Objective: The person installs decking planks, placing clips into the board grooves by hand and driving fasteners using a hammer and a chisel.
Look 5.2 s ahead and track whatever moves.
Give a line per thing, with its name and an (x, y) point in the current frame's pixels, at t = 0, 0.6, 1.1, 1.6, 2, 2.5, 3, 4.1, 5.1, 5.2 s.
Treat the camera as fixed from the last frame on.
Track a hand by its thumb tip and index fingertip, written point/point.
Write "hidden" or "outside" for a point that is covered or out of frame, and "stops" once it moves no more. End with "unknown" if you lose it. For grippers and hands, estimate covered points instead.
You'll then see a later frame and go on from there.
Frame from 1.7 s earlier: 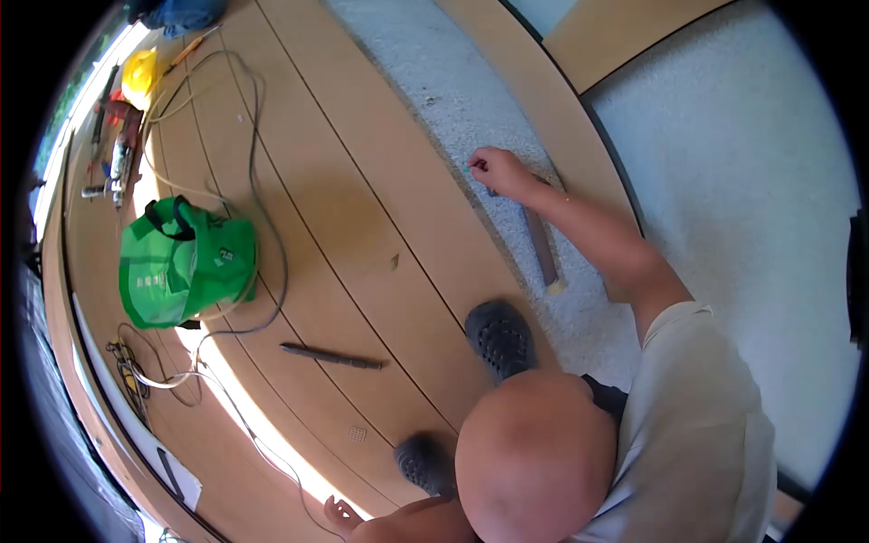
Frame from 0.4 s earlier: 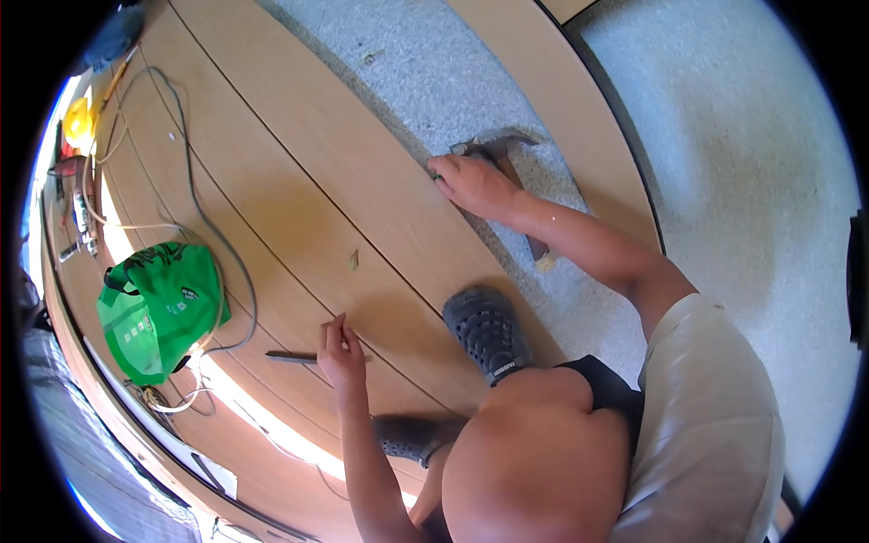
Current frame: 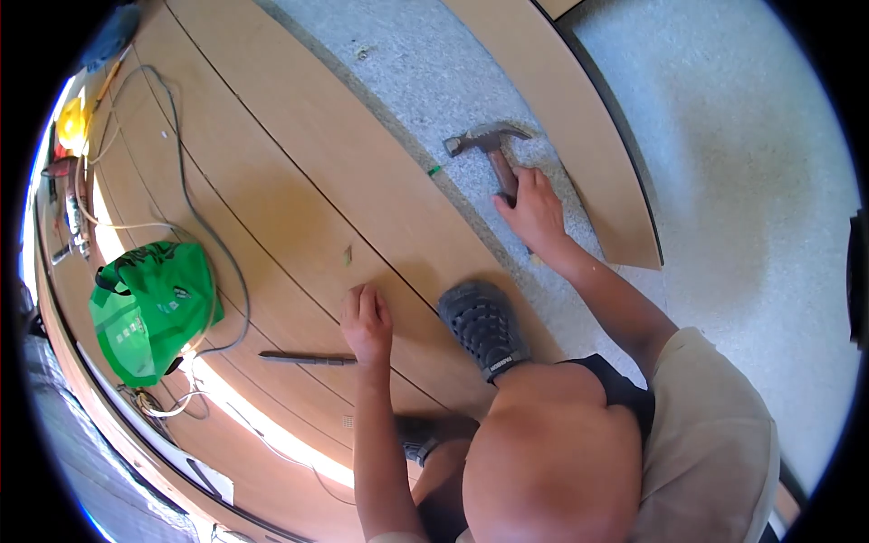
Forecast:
claw hammer: (504, 171) (511, 182) (495, 192) (496, 198) (491, 197) (479, 189) (473, 179) (490, 188) (473, 196) (481, 197)
left hand: (374, 290)/(373, 279) (435, 174)/(433, 164) (435, 177)/(432, 169) (435, 179)/(430, 167) (438, 204)/(427, 188) (479, 240)/(481, 227) (483, 236)/(483, 231) (473, 256)/(476, 231) stops
right hand: (499, 193)/(513, 172) (516, 203)/(508, 199) (501, 221)/(508, 199) (504, 228)/(510, 204) (497, 226)/(503, 206) (485, 220)/(492, 207) (482, 215)/(490, 206) (489, 220)/(494, 205) (482, 226)/(488, 209) (482, 226)/(487, 207)

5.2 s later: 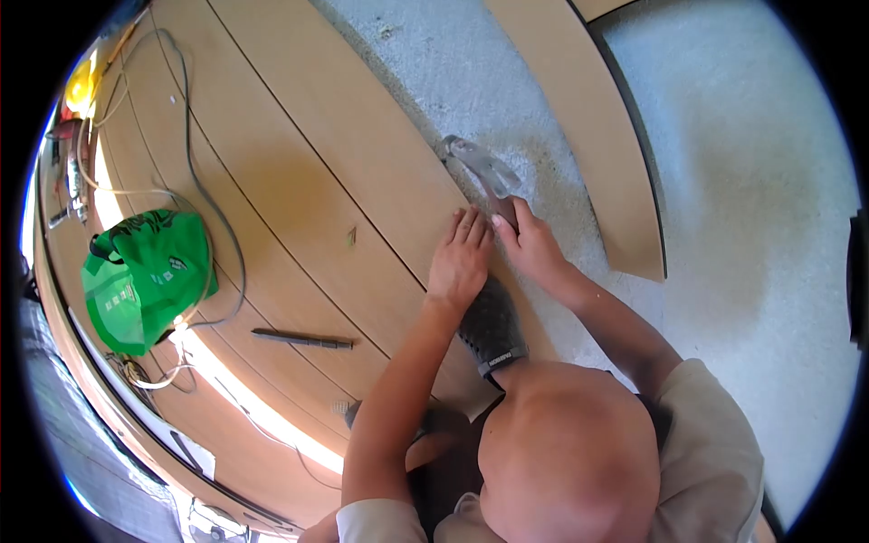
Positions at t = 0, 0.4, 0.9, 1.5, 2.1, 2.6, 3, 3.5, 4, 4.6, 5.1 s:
claw hammer: (494, 190) (484, 190) (487, 183) (480, 190) (538, 222) (538, 224) (531, 224) (530, 235) stops
small metal decking clip: (386, 33) (386, 33) (386, 33) (386, 33) (386, 33) (386, 33) (386, 33) (386, 33) (420, 73) (449, 160) (441, 151)
left hand: (485, 248)/(487, 222) (485, 249)/(487, 222) (485, 249)/(487, 223) (484, 249)/(485, 224) (477, 253)/(483, 227) (378, 301)/(378, 277) (299, 307)/(293, 287) (352, 283)/(341, 259) (366, 269)/(354, 249) (367, 267)/(356, 247) unknown
right hand: (493, 220)/(501, 201) (493, 218)/(503, 207) (495, 214)/(506, 202) (491, 216)/(503, 204) (530, 251)/(534, 247) (536, 246)/(549, 239) (532, 241)/(552, 230) (450, 74)/(459, 73) (422, 69)/(421, 68) (448, 150)/(445, 145) (447, 151)/(444, 145)

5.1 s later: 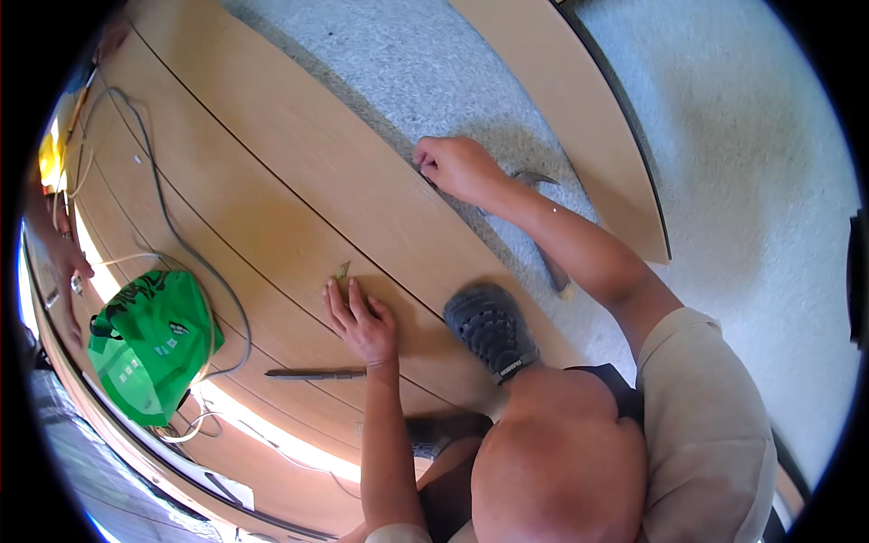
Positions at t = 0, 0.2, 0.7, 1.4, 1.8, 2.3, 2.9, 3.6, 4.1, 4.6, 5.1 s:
blue utility knife: hidden hidden hidden (57, 258) (57, 258) (57, 258) (57, 258) (57, 261) hidden (165, 235) (522, 156)
small metal decking clip: (421, 168) (437, 174) (453, 138) stops
right hand: (427, 167)/(423, 160) (437, 162)/(432, 158) (489, 182)/(489, 175) (451, 362)/(443, 362) (404, 334)/(400, 328) (187, 273)/(168, 261) (191, 264)/(171, 254) (59, 267)/(57, 264) (41, 288)/(37, 275) (169, 258)/(171, 227) (534, 183)/(542, 161)

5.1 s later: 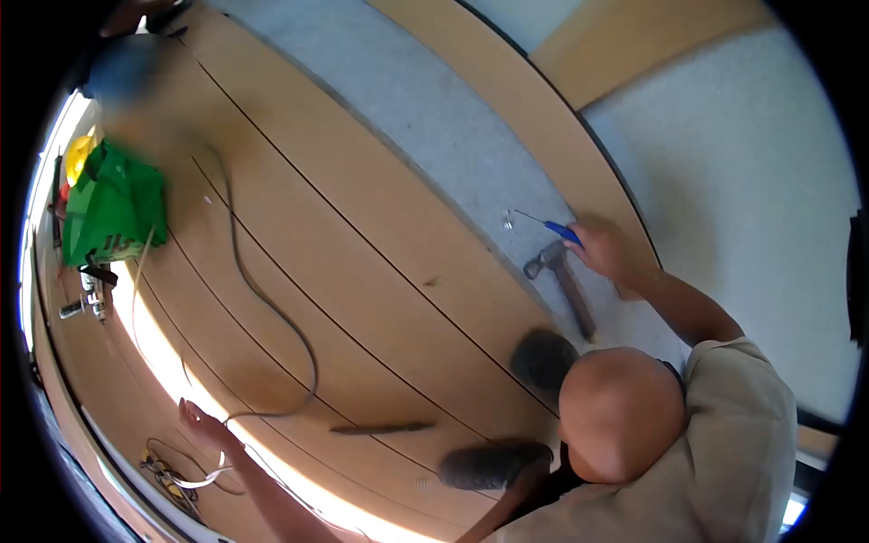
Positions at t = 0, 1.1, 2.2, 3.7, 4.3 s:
blue utility knife: (559, 231) (511, 230) (503, 228) (511, 177) hidden
left hand: (189, 402)/(185, 397) (560, 271)/(549, 244) (564, 240)/(530, 218) (334, 157)/(318, 138) (311, 140)/(294, 123)
right hand: (570, 249)/(573, 234) (526, 231)/(523, 216) (517, 212)/(514, 207) (513, 183)/(522, 169) (304, 25)/(298, 16)

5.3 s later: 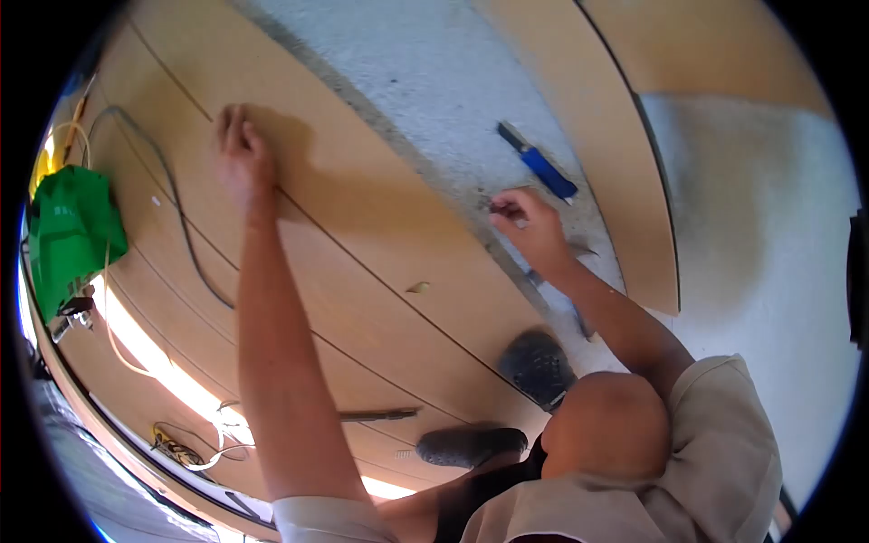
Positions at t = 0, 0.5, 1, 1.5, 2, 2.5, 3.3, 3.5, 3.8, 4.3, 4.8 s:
green tote bag: (75, 238) (75, 238) (75, 238) (75, 238) (75, 238) (75, 238) (75, 238) (70, 241) (114, 288) (134, 272) (120, 312)
small metal decking clip: (493, 208) (498, 226) (496, 246) (489, 243) (486, 242) hidden hidden hidden hidden hidden hidden
left hand: (247, 123)/(238, 108) (443, 297)/(433, 277) (443, 298)/(434, 277) (442, 298)/(434, 277) (443, 300)/(435, 278) (422, 303)/(409, 284) (213, 343)/(194, 336) stops
right hand: (495, 217)/(497, 202) (506, 229)/(500, 216) (506, 250)/(496, 239) (498, 246)/(489, 237) (497, 245)/(487, 238) (519, 248)/(511, 243) (51, 298)/(43, 294) (78, 282)/(79, 275) (145, 339)/(151, 332) (151, 262)/(155, 258) (149, 259)/(151, 253)

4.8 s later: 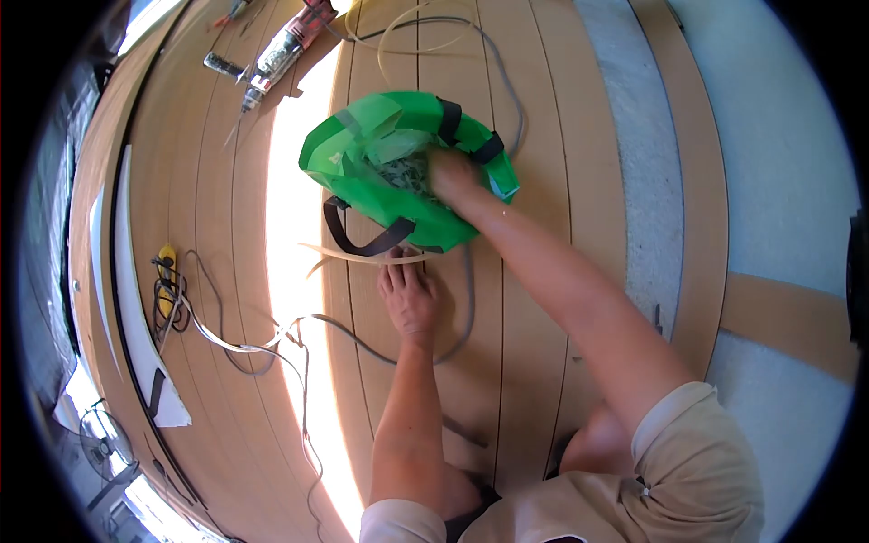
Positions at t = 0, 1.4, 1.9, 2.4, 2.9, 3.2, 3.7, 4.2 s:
claw hammer: (635, 403) (635, 403) (635, 403) (635, 403) (635, 403) (635, 403) (622, 418) (645, 412)
small metal nail: hidden (639, 390) (624, 373) stops
left hand: (421, 275)/(407, 250) (564, 372)/(569, 360) (582, 393)/(590, 381) (606, 383)/(614, 372) (623, 378)/(629, 372) stops
right hand: (433, 164)/(431, 160) (636, 392)/(636, 388) (625, 374)/(627, 370) (622, 374)/(625, 370) (621, 371)/(622, 366) (623, 371)/(624, 366) (621, 428)/(636, 419) (638, 431)/(640, 422)

